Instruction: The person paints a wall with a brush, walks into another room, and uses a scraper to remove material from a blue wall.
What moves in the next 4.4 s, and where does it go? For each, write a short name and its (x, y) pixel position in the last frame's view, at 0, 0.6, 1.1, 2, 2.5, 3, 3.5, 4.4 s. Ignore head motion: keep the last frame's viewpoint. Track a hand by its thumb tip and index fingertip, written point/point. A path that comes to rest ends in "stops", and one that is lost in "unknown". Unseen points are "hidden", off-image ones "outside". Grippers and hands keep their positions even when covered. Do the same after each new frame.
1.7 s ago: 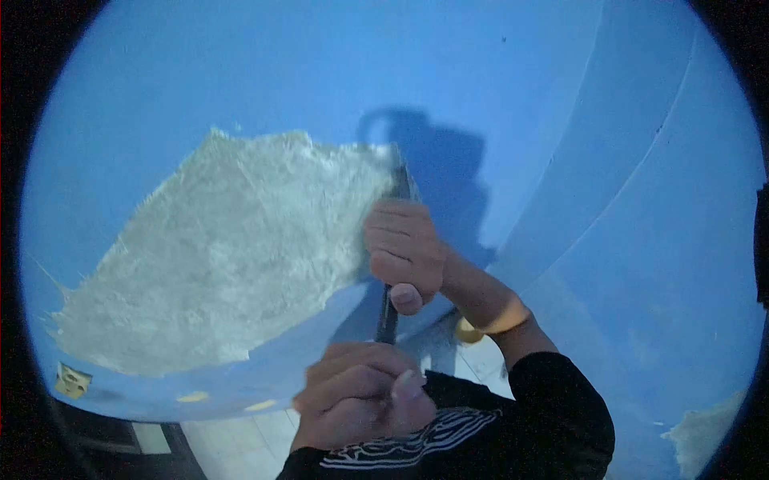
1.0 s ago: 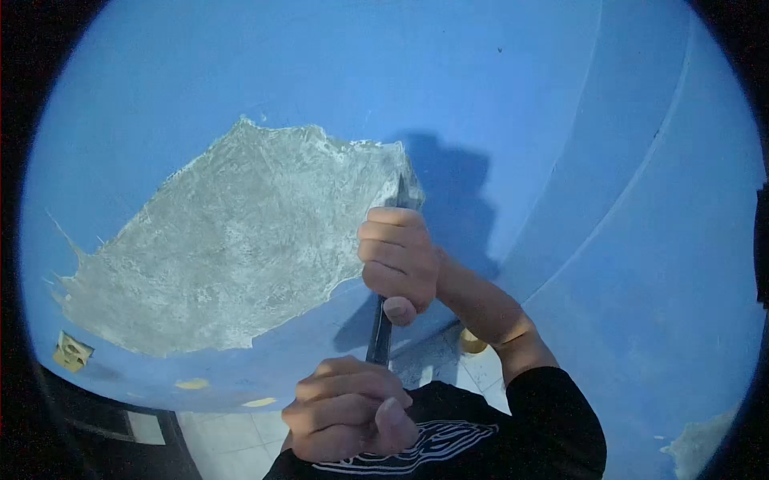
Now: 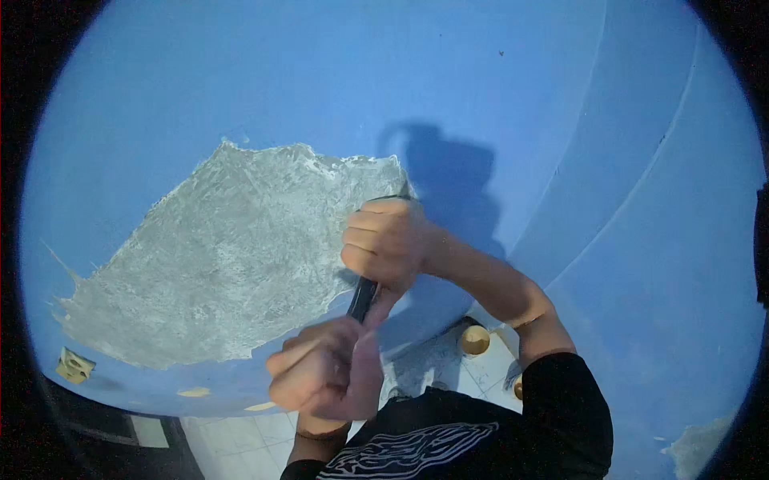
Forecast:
metal scraper with black handle: (375, 262) (380, 269) (391, 289) (402, 281) (405, 260) (414, 272) (408, 279) (397, 282)
left hand: (364, 340)/(341, 386) (362, 347)/(348, 392) (389, 374)/(375, 408) (384, 360)/(388, 389) (393, 316)/(392, 339) (391, 335)/(380, 374) (398, 331)/(402, 360) (372, 379)/(347, 393)
right hand: (363, 319)/(371, 257) (367, 312)/(376, 269) (374, 339)/(388, 276) (379, 293)/(405, 267) (373, 315)/(397, 248) (385, 308)/(406, 262) (388, 316)/(408, 262) (379, 319)/(395, 297)

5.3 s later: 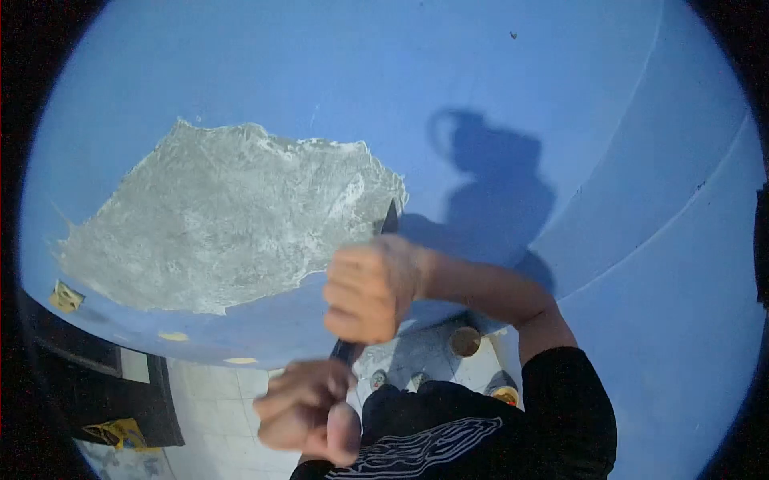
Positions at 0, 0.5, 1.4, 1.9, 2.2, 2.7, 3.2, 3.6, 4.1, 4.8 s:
metal scraper with black handle: (367, 290) (376, 268) (354, 288) (343, 283) (342, 290) (352, 257) (342, 277) (371, 255) (337, 281) (331, 263)
left hand: (346, 400)/(322, 421) (340, 347)/(326, 391) (315, 375)/(307, 419) (311, 365)/(304, 411) (309, 365)/(303, 412) (316, 339)/(305, 390) (313, 363)/(299, 411) (333, 323)/(314, 375) (313, 365)/(290, 419) (279, 316)/(262, 365)
right hand: (363, 302)/(367, 299) (364, 297)/(373, 291) (351, 305)/(358, 298) (345, 288)/(352, 284) (349, 288)/(351, 283) (348, 281)/(351, 274) (319, 312)/(355, 285) (330, 280)/(375, 257) (302, 292)/(353, 276) (295, 283)/(323, 278)

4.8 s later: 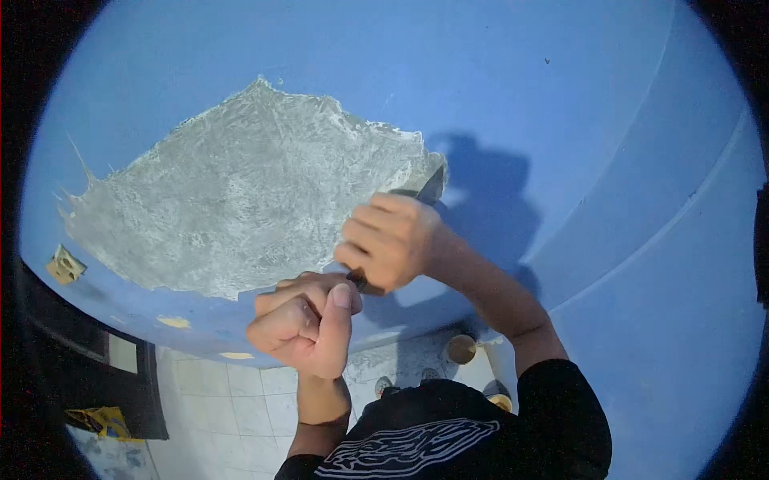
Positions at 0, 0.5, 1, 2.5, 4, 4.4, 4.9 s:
metal scraper with black handle: (390, 234) (416, 221) (406, 248) (393, 243) (433, 215) (424, 217) (391, 251)
left hand: (342, 277)/(313, 331) (384, 281)/(370, 319) (373, 316)/(365, 363) (385, 262)/(377, 259) (438, 322)/(414, 340) (403, 284)/(374, 327) (393, 299)/(344, 338)
right hand: (345, 255)/(374, 251) (353, 258)/(389, 249) (345, 277)/(395, 276) (357, 332)/(348, 290) (362, 279)/(388, 264) (364, 258)/(382, 247) (343, 271)/(363, 247)

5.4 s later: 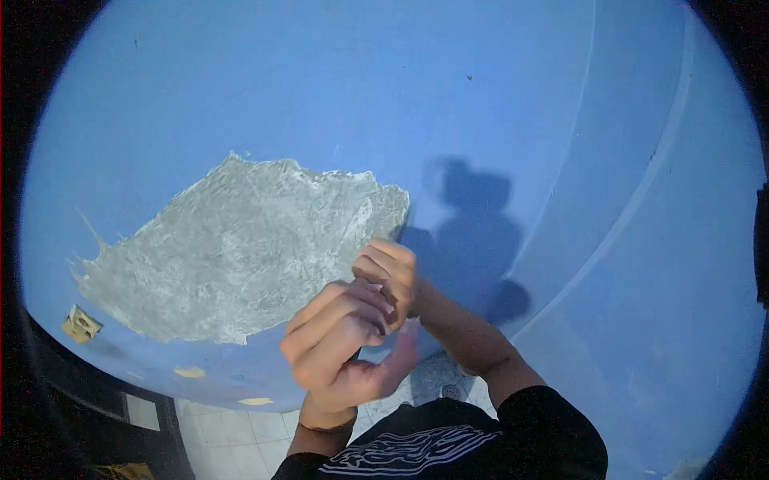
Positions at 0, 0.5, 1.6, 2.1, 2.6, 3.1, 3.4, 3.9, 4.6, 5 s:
metal scraper with black handle: (384, 264) (378, 259) (391, 264) (388, 269) (386, 273) (381, 293) (383, 278) (378, 290) (391, 275) (377, 291)
left hand: (401, 304)/(374, 334) (391, 305)/(360, 345) (406, 298)/(365, 331) (422, 336)/(389, 356) (408, 305)/(363, 342) (406, 325)/(356, 364) (400, 319)/(350, 358) (386, 323)/(342, 362) (402, 323)/(367, 356) (400, 342)/(357, 375)
right hand: (356, 287)/(362, 271) (341, 295)/(360, 285) (342, 277)/(358, 269) (346, 288)/(371, 297) (339, 288)/(359, 294) (342, 282)/(363, 293) (343, 289)/(362, 294) (338, 288)/(364, 302) (347, 296)/(369, 298) (342, 293)/(367, 300)

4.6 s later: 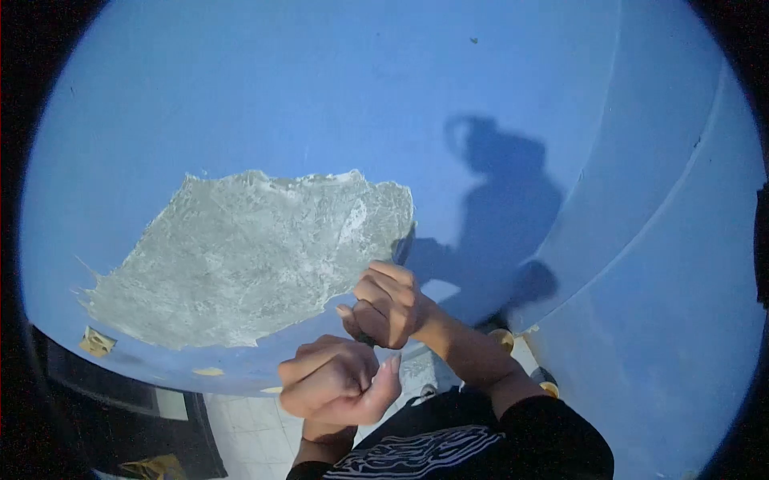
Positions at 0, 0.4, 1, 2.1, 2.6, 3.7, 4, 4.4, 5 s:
metal scraper with black handle: (384, 298) (369, 316) (371, 322) (378, 291) (365, 318) (391, 285) (377, 283) (395, 267) (389, 274)
left hand: (391, 363)/(352, 396) (387, 387)/(341, 417) (384, 372)/(351, 404) (386, 344)/(340, 380) (372, 354)/(325, 394) (401, 340)/(347, 385) (369, 345)/(328, 391) (376, 300)/(341, 341) (385, 326)/(349, 372)
right hand: (338, 318)/(364, 319) (334, 313)/(363, 319) (332, 322)/(357, 319) (336, 304)/(368, 303) (336, 309)/(360, 297) (349, 305)/(361, 298) (337, 306)/(357, 299) (360, 279)/(380, 277) (347, 292)/(369, 290)

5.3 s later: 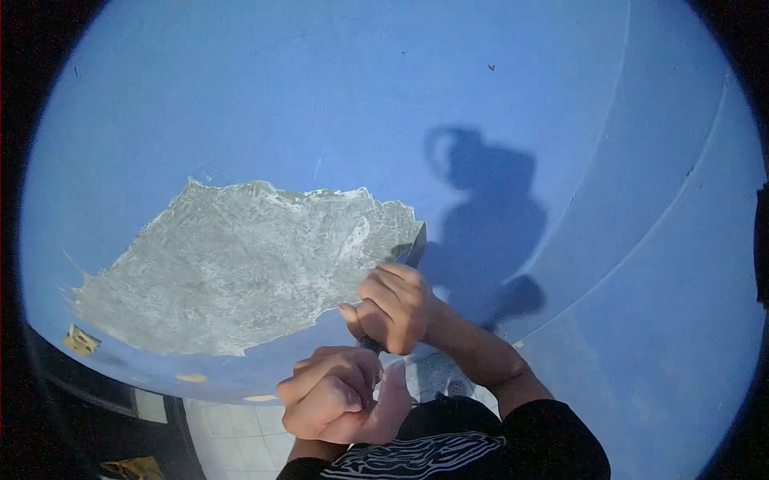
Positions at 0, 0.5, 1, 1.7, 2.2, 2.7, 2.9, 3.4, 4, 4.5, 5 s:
metal scraper with black handle: (392, 300) (381, 314) (388, 317) (375, 323) (373, 323) (379, 326) (385, 315) (414, 280) (377, 327) (361, 318) (386, 282)
left hand: (401, 369)/(361, 400) (370, 389)/(348, 415) (378, 389)/(348, 425) (375, 392)/(334, 436) (379, 396)/(330, 435) (396, 403)/(345, 433) (386, 385)/(351, 414) (399, 325)/(365, 369) (369, 432)/(340, 437) (354, 409)/(326, 428) (380, 344)/(352, 376)
right hand: (341, 320)/(370, 321) (338, 325)/(374, 331) (339, 316)/(371, 325) (333, 329)/(365, 328) (342, 325)/(355, 317) (349, 323)/(361, 327) (342, 327)/(356, 319) (367, 293)/(385, 293) (339, 332)/(359, 332) (325, 313)/(346, 322) (355, 294)/(360, 289)

